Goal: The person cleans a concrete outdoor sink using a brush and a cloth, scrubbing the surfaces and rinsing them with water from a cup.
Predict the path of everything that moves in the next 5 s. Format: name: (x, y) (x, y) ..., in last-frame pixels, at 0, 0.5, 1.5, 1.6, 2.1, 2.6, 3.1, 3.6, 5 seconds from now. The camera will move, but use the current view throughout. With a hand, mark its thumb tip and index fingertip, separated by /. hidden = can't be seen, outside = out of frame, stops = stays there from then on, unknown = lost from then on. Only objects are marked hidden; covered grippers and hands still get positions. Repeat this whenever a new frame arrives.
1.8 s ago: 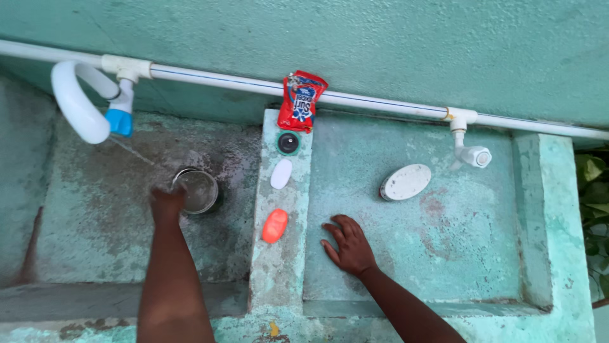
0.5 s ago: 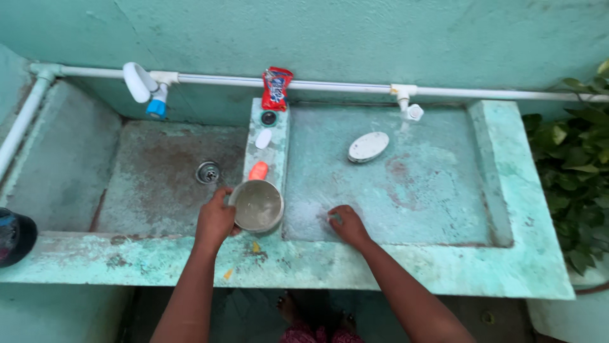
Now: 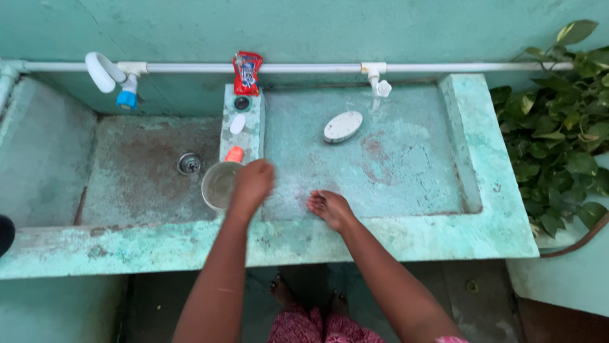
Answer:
white oval scrub brush with red bristles: (343, 127) (343, 127) (281, 106) (269, 126) (315, 117) (349, 154) (329, 182) (313, 180) (313, 120)
left hand: (270, 169)/(269, 175) (210, 211)/(197, 204) (236, 222)/(211, 219) (235, 222)/(211, 220) (234, 222)/(211, 218) (244, 230)/(235, 226) (265, 162)/(256, 143) (258, 148)/(254, 124) (272, 132)/(253, 118)
right hand: (321, 191)/(314, 195) (337, 152)/(345, 164) (279, 121)/(285, 96) (270, 140)/(269, 113) (302, 132)/(315, 109) (342, 167)/(352, 142) (325, 198)/(325, 173) (313, 192)/(311, 167) (306, 135)/(322, 110)

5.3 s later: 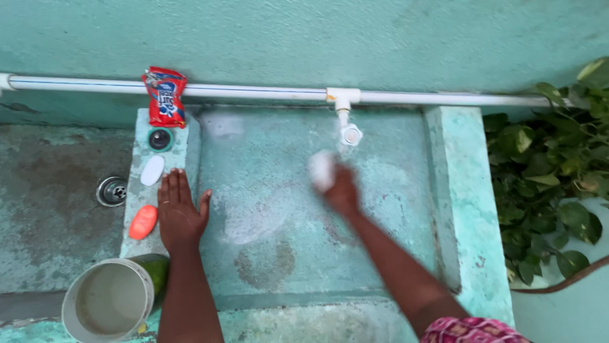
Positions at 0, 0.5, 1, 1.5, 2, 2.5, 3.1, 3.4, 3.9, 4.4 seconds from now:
white oval scrub brush with red bristles: (324, 171) (284, 218) (333, 135) (329, 116) (292, 171) (333, 118) (341, 116) (345, 115) (352, 114) (410, 112)
left hand: (208, 192)/(180, 171) (241, 265)/(225, 245) (243, 277)/(222, 262) (243, 272)/(226, 260) (241, 273)/(227, 262) (237, 277)/(223, 264) stops
right hand: (317, 186)/(337, 166) (282, 235)/(284, 203) (329, 139)/(348, 118) (320, 116)/(345, 107) (292, 186)/(295, 155) (346, 135)/(348, 109) (359, 128)/(351, 115) (358, 130)/(353, 118) (329, 130)/(345, 108) (391, 122)/(410, 104)

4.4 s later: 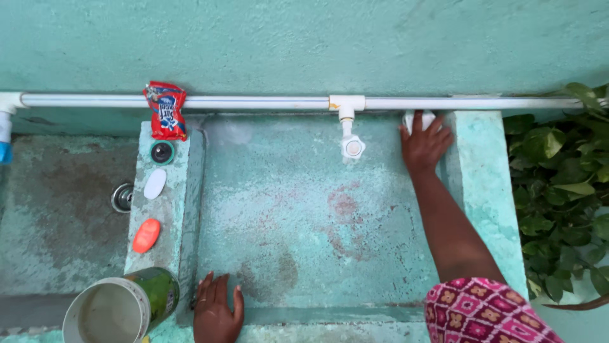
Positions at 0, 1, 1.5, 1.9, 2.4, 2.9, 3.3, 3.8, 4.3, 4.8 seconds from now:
white oval scrub brush with red bristles: (419, 122) (425, 227) (323, 218) (336, 233) (276, 273) (285, 269) (265, 254) (236, 215) (187, 154) (186, 136)
left hand: (236, 288)/(226, 276) (231, 287)/(222, 276) (232, 287)/(221, 277) (230, 302)/(228, 290) (151, 275)/(149, 277) (218, 266)/(217, 257) (212, 254)/(190, 233) (205, 244)/(192, 221) (222, 308)/(216, 304) (220, 310)/(212, 311)
right hand: (401, 130)/(422, 112) (412, 242)/(421, 212) (323, 225)/(326, 201) (333, 235)/(341, 207) (285, 245)/(289, 231) (235, 197)/(228, 193) (270, 244)/(281, 206) (247, 193)/(270, 173) (215, 142)/(232, 127) (213, 117)/(229, 110)

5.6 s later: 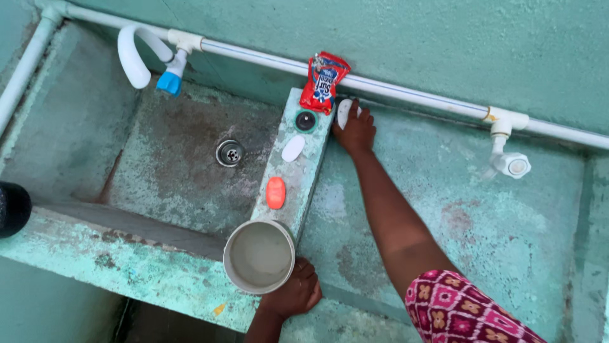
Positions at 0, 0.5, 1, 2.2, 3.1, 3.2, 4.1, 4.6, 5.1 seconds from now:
green plastic cup with pale interior: (260, 256) (260, 256) (260, 256) (269, 234) (273, 209) stops
white oval scrub brush with red bristles: (346, 114) (340, 127) (340, 152) (343, 273) (328, 228) (331, 209) (314, 262) (332, 270) (319, 254)
left hand: (317, 286)/(307, 287) (315, 287)/(307, 288) (317, 291)/(309, 289) (296, 247)/(242, 232) (284, 241)/(257, 226) (283, 240)/(256, 225) stops
right hand: (336, 126)/(361, 103) (332, 123)/(355, 114) (336, 139)/(350, 131) (329, 228)/(345, 208) (319, 196)/(341, 183) (327, 180)/(346, 169) (306, 260)/(315, 220) (326, 255)/(339, 215) (301, 252)/(331, 215)

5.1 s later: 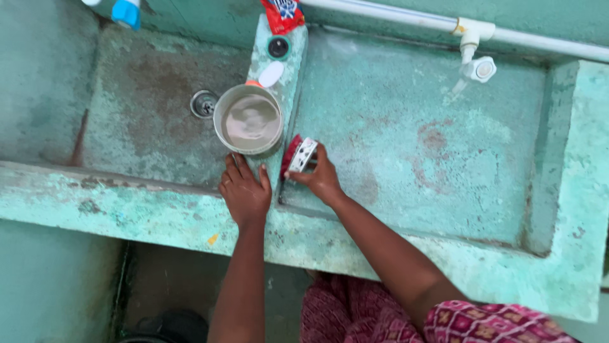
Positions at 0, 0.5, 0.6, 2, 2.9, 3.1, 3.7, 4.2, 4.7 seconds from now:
white oval scrub brush with red bristles: (300, 157) (304, 157) (292, 180) (294, 178) (299, 149) (288, 182) (366, 70) (298, 180) (423, 125)
left hand: (262, 169)/(235, 155) (262, 168)/(236, 155) (262, 169)/(236, 156) (263, 139)/(265, 142) (263, 177)/(237, 160) (265, 176)/(236, 159) (279, 178)/(238, 157) stops
right hand: (286, 180)/(311, 145) (287, 176)/(313, 147) (281, 195)/(305, 161) (283, 200)/(303, 155) (281, 176)/(310, 143) (275, 201)/(301, 160) (346, 88)/(371, 57) (309, 203)/(289, 173) (400, 144)/(415, 112)

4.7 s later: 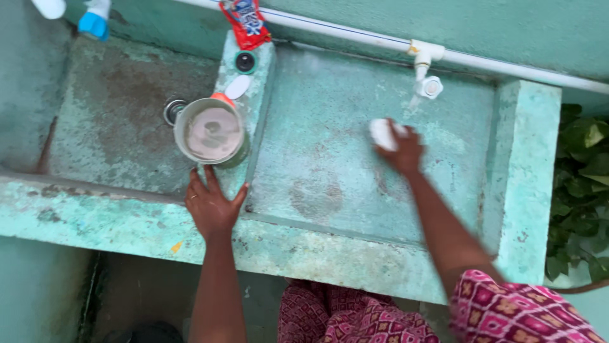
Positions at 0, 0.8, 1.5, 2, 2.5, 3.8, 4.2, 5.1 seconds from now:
green plastic cup with pale interior: (211, 132) (211, 132) (211, 132) (214, 141) (292, 154) (381, 173) (326, 153) (311, 151)
white oval scrub brush with red bristles: (386, 134) (324, 166) (294, 183) (382, 174) (433, 181) (370, 198) (367, 221) (337, 223)
left hand: (246, 184)/(204, 165) (246, 186)/(204, 167) (244, 187)/(203, 167) (199, 156)/(192, 144) (268, 171)/(263, 140) (345, 166)/(357, 142) (297, 160)/(301, 133) (331, 172)/(328, 185)
right hand: (366, 152)/(379, 122) (331, 183)/(341, 157) (301, 196)/(306, 168) (373, 184)/(393, 171) (404, 185)/(433, 183) (363, 214)/(374, 186) (364, 230)/(355, 210) (328, 219)/(327, 209)

